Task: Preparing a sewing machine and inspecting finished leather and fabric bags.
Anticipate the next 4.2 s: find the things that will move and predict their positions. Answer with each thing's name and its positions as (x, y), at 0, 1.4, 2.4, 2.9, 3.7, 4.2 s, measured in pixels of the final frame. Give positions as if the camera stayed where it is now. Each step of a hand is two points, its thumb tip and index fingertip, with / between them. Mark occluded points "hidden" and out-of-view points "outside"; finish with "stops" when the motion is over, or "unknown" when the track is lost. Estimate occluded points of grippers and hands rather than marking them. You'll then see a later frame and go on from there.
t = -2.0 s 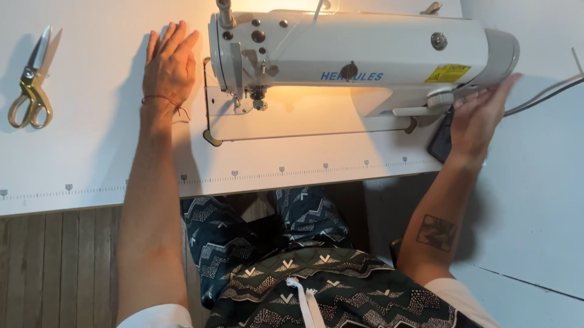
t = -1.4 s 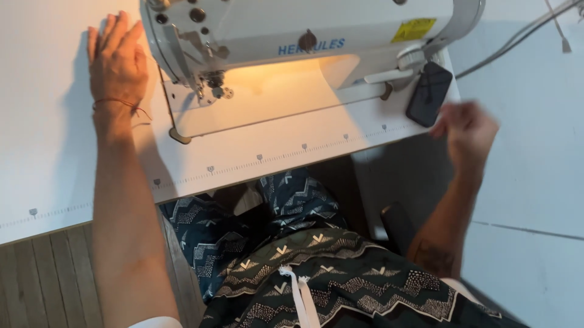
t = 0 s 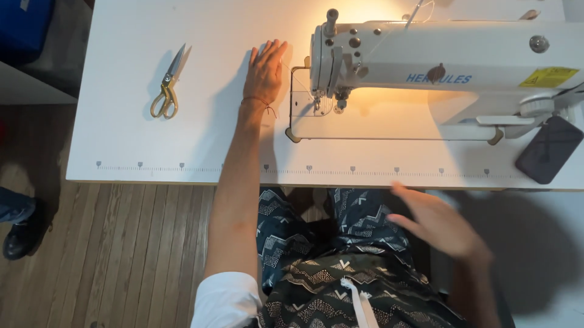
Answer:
left hand: (280, 65)/(286, 48) (265, 158)/(269, 126) (300, 285)/(308, 251) (261, 206)/(264, 177) (249, 173)/(229, 127) (167, 269)/(71, 317)
right hand: (395, 220)/(399, 186) (344, 210)/(329, 180) (233, 273)/(207, 263) (259, 265)/(237, 247) (260, 245)/(243, 231) (250, 243)/(236, 226)

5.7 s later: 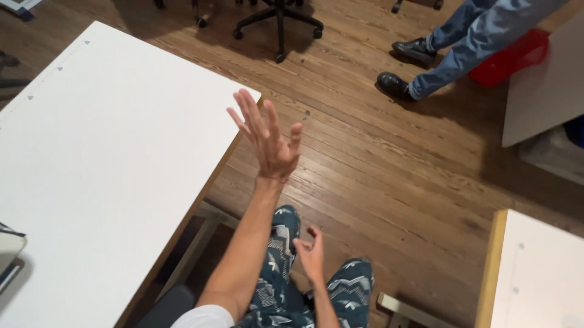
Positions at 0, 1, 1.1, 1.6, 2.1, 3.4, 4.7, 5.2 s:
stack of blue, pink, white and black fabric bags: hidden hidden hidden hidden outside outside outside (541, 56)
left hand: (296, 126)/(260, 108) (379, 140)/(386, 104) (383, 94)/(391, 48) outside (175, 18)/(155, 1) (55, 14)/(41, 13) outside (434, 85)/(445, 88)
right hand: (298, 240)/(311, 226) (377, 187)/(376, 183) (360, 163)/(361, 160) (335, 96)/(334, 94) (281, 70)/(283, 71) outside (309, 120)/(349, 135) (456, 222)/(485, 249)

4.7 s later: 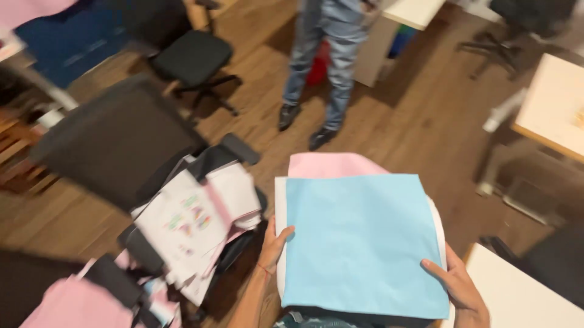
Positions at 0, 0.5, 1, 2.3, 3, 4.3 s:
stack of blue, pink, white and black fabric bags: (360, 241) (465, 146) (512, 78) outside (580, 47) hidden
gold-handled scissors: hidden (558, 86) (558, 86) outside outside hidden
left hand: (295, 226)/(286, 210) (377, 164)/(374, 157) (439, 103)/(439, 99) (532, 48)/(524, 48) (505, 92)/(496, 80) outside
right hand: (423, 262)/(427, 236) (503, 204)/(509, 193) (517, 154)/(526, 155) outside (575, 84)/outside (526, 3)/(540, 0)

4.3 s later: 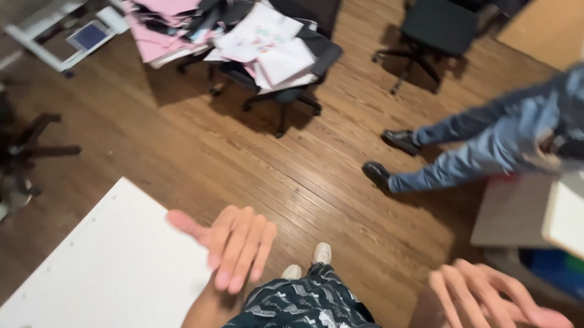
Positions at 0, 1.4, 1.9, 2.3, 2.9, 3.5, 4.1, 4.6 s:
pink, white and black printed bag: (265, 38) (265, 38) (265, 38) (264, 60) (249, 16) outside (418, 97) (429, 214)
left hand: (163, 214)/(208, 267) (86, 27)/outside (159, 78)/(175, 77) (183, 149)/(186, 154) (198, 95)/(200, 95) (265, 89)/(274, 91) (397, 65)/(415, 71) (423, 160)/(446, 200)
right hand: (556, 312)/(518, 298) outside (290, 30)/(284, 36) (290, 42)/(291, 47) outside outside/(361, 1) (366, 114)/(376, 117) (409, 186)/(403, 205)

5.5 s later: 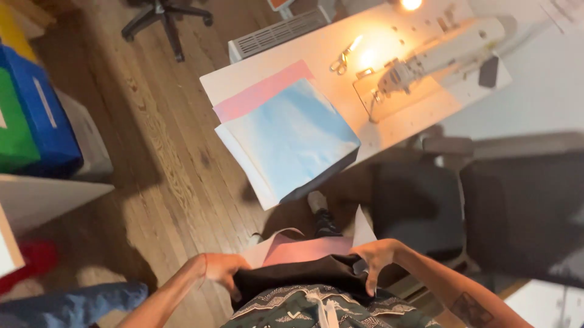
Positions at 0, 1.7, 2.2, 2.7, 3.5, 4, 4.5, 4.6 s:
pink, white and black printed bag: (306, 262) (341, 249) (340, 256) (318, 299) outside outside outside outside
left hand: (235, 299)/(251, 287) outside outside outside outside outside outside outside

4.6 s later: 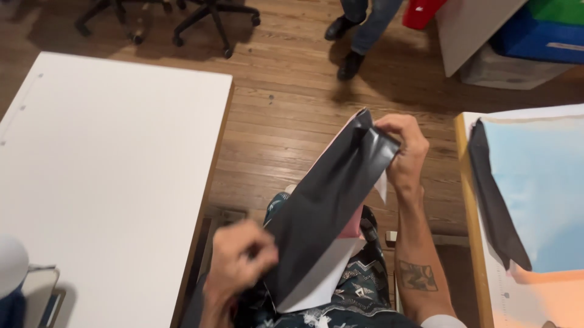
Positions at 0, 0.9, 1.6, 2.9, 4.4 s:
stack of blue, pink, white and black fabric bags: (536, 191) (536, 191) (536, 191) outside hidden
pink, white and black printed bag: (327, 210) (314, 218) (346, 155) (382, 200) (346, 182)
left hand: (281, 250)/(270, 240) (329, 146)/(326, 144) (361, 231)/(359, 215) (408, 137)/(391, 119) (404, 106)/(386, 93)
right hand: (375, 129)/(380, 120) (357, 179)/(356, 177) (407, 149)/(367, 143) (492, 241)/(487, 227) (385, 176)/(386, 153)

